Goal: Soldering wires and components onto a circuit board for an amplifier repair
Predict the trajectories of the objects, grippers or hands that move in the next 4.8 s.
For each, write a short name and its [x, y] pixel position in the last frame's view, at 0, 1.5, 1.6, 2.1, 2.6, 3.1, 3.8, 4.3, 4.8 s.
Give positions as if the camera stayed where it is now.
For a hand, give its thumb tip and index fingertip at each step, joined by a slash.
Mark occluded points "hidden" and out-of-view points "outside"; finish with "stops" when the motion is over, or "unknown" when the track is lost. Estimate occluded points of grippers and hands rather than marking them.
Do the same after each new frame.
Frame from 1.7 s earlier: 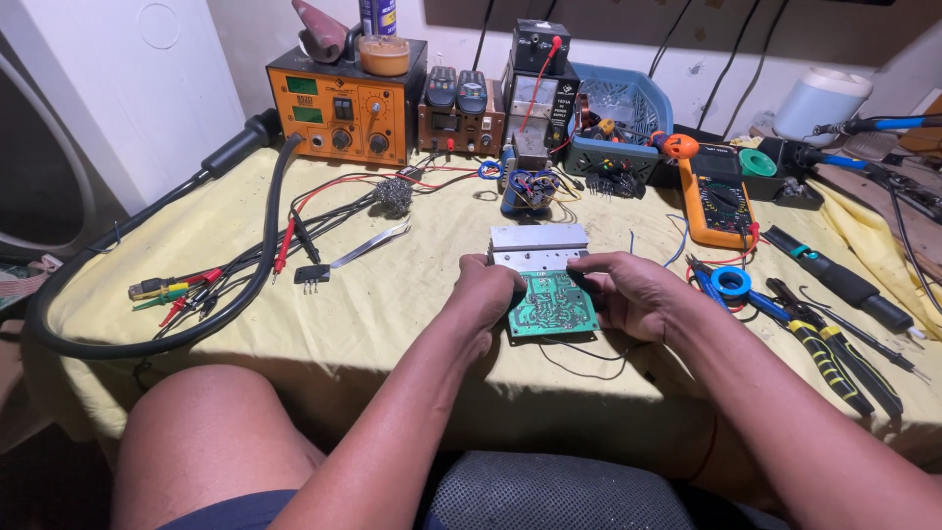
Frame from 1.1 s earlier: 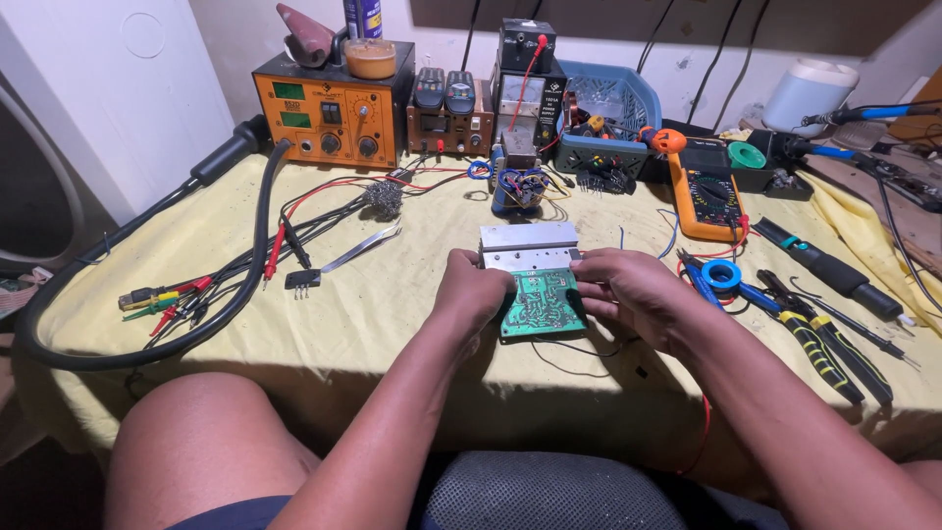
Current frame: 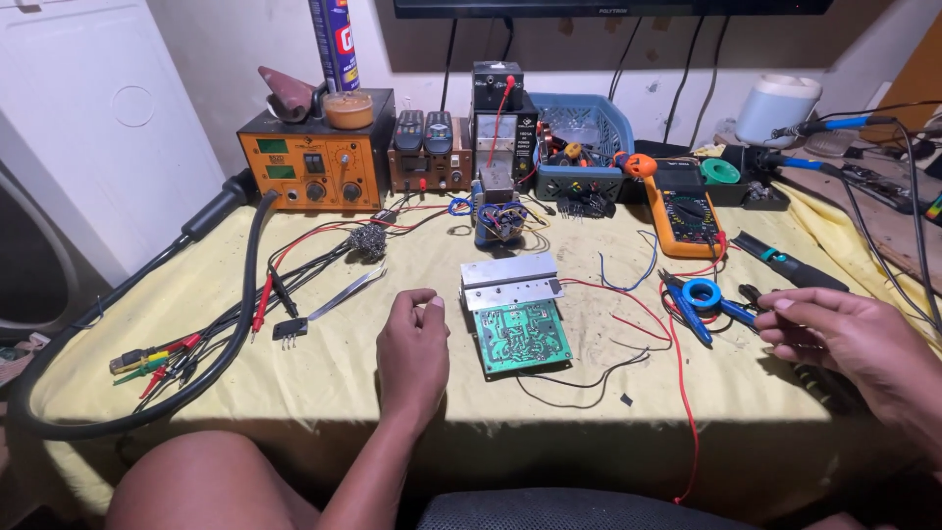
blue solder wire spool: [701, 294] [579, 324] [554, 325] [532, 327] [528, 338] [538, 327] [477, 291] [426, 299] [426, 301]
left hand: [433, 303]/[439, 301] [577, 328]/[563, 296] [577, 330]/[566, 301] [553, 330]/[533, 322] [570, 342]/[567, 335] [568, 338]/[563, 312] [532, 285]/[532, 289] [454, 282]/[456, 288] [452, 291]/[452, 297]
right hand: [775, 304]/[757, 302] [580, 352]/[583, 286] [561, 348]/[557, 294] [560, 343]/[549, 340] [569, 339]/[569, 356] [582, 316]/[587, 344] [674, 215]/[667, 248] [828, 130]/[820, 118] [816, 133]/[810, 127]

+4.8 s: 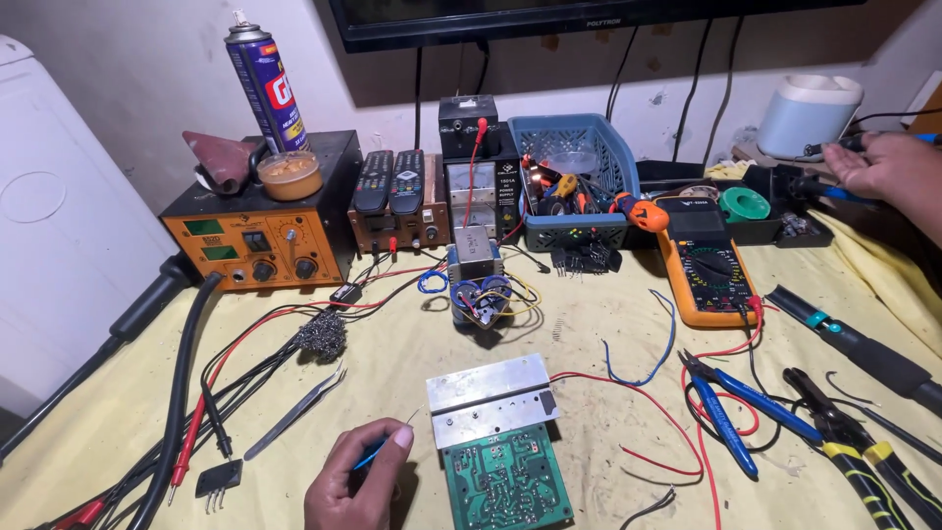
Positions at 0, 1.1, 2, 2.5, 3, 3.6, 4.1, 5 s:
blue solder wire spool: [371, 455] [360, 490] [425, 492] [437, 500] stops
blue-handled soldering iron: [883, 143] outside outside outside outside outside stops
left hand: [406, 434]/[408, 440] [400, 480]/[405, 472] [457, 497]/[456, 482] [456, 508]/[463, 493] stops
right hand: [856, 147]/[847, 137] [702, 433]/[680, 405] [633, 482]/[620, 449] [623, 485]/[612, 452] [614, 490]/[604, 456] stops

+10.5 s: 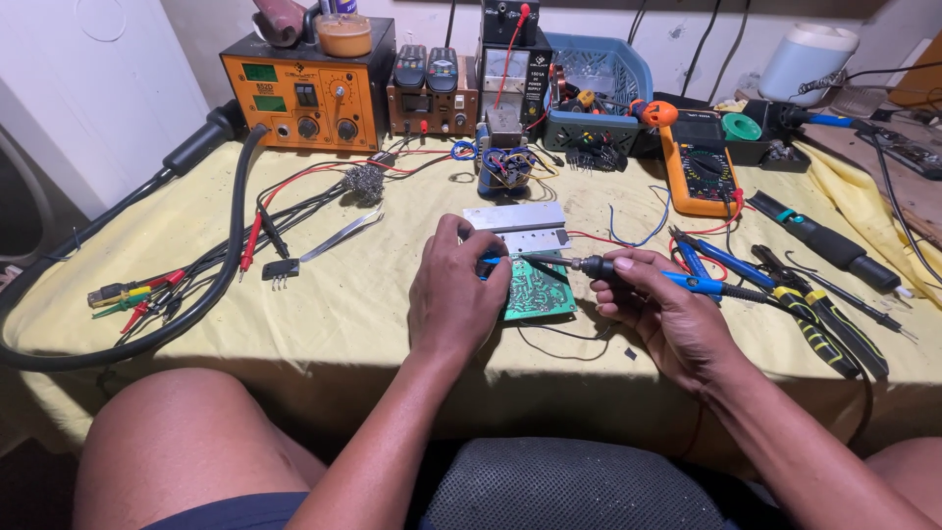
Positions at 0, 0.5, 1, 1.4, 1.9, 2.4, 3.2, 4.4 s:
blue solder wire spool: [490, 262] [490, 260] [475, 256] [470, 255] [465, 255] [469, 257] [475, 258] [487, 263]
left hand: [500, 263]/[501, 259] [500, 260]/[503, 256] [492, 254]/[490, 252] [486, 254]/[488, 251] [481, 253]/[485, 251] [488, 255]/[489, 250] [493, 254]/[493, 251] [497, 263]/[501, 260]

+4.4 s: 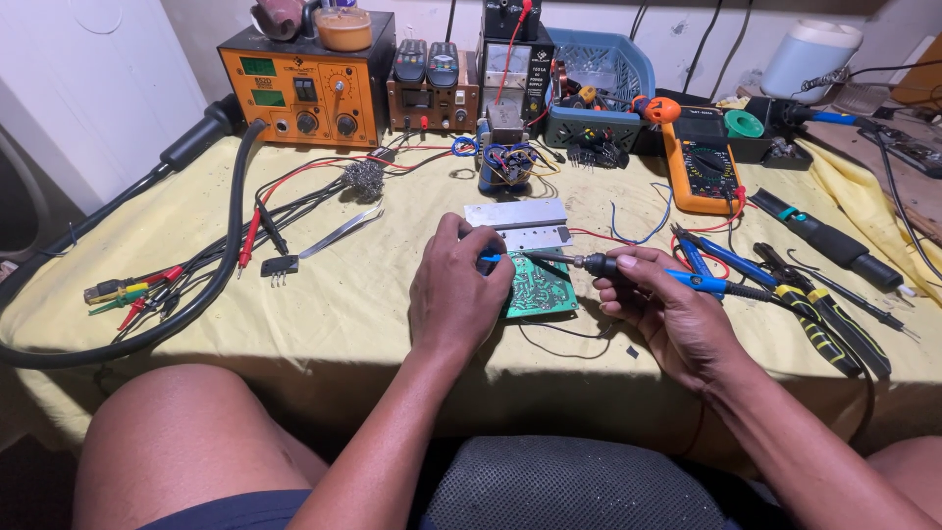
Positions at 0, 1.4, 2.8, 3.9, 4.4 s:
blue solder wire spool: [489, 261] [490, 259] [489, 258] [458, 250] [458, 250]
left hand: [499, 261]/[502, 258] [499, 259]/[503, 256] [498, 258]/[501, 254] [479, 251]/[482, 249] [479, 250]/[482, 250]

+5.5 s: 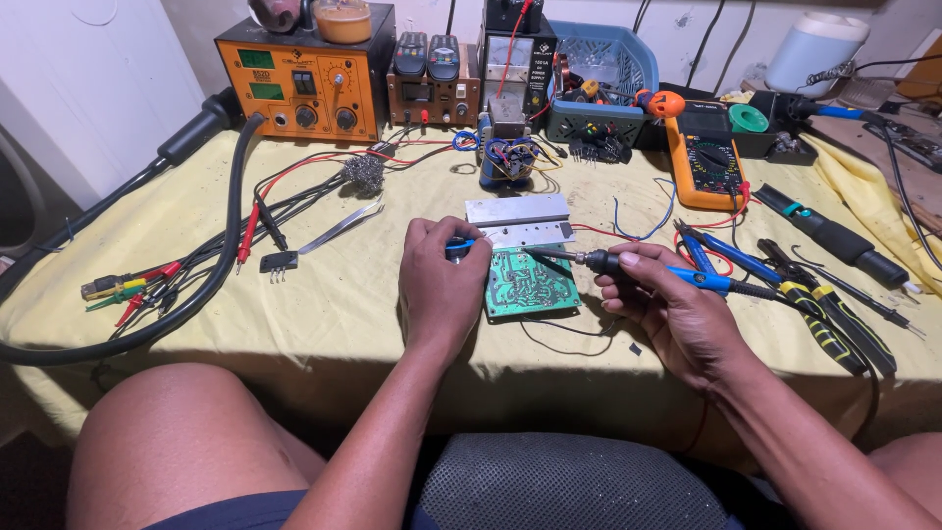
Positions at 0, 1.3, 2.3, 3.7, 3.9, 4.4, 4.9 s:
blue solder wire spool: [459, 247] [459, 247] [494, 257] [487, 249] [485, 249] [454, 238] [429, 229]
left hand: [482, 247]/[482, 245] [481, 246]/[483, 244] [502, 256]/[506, 251] [496, 251]/[500, 247] [496, 252]/[500, 248] [477, 239]/[478, 237] [449, 223]/[440, 216]
right hand: [626, 260]/[614, 251] [632, 257]/[617, 250] [630, 258]/[616, 249] [627, 259]/[614, 250] [627, 260]/[614, 249] [630, 257]/[616, 246] [646, 249]/[630, 236]

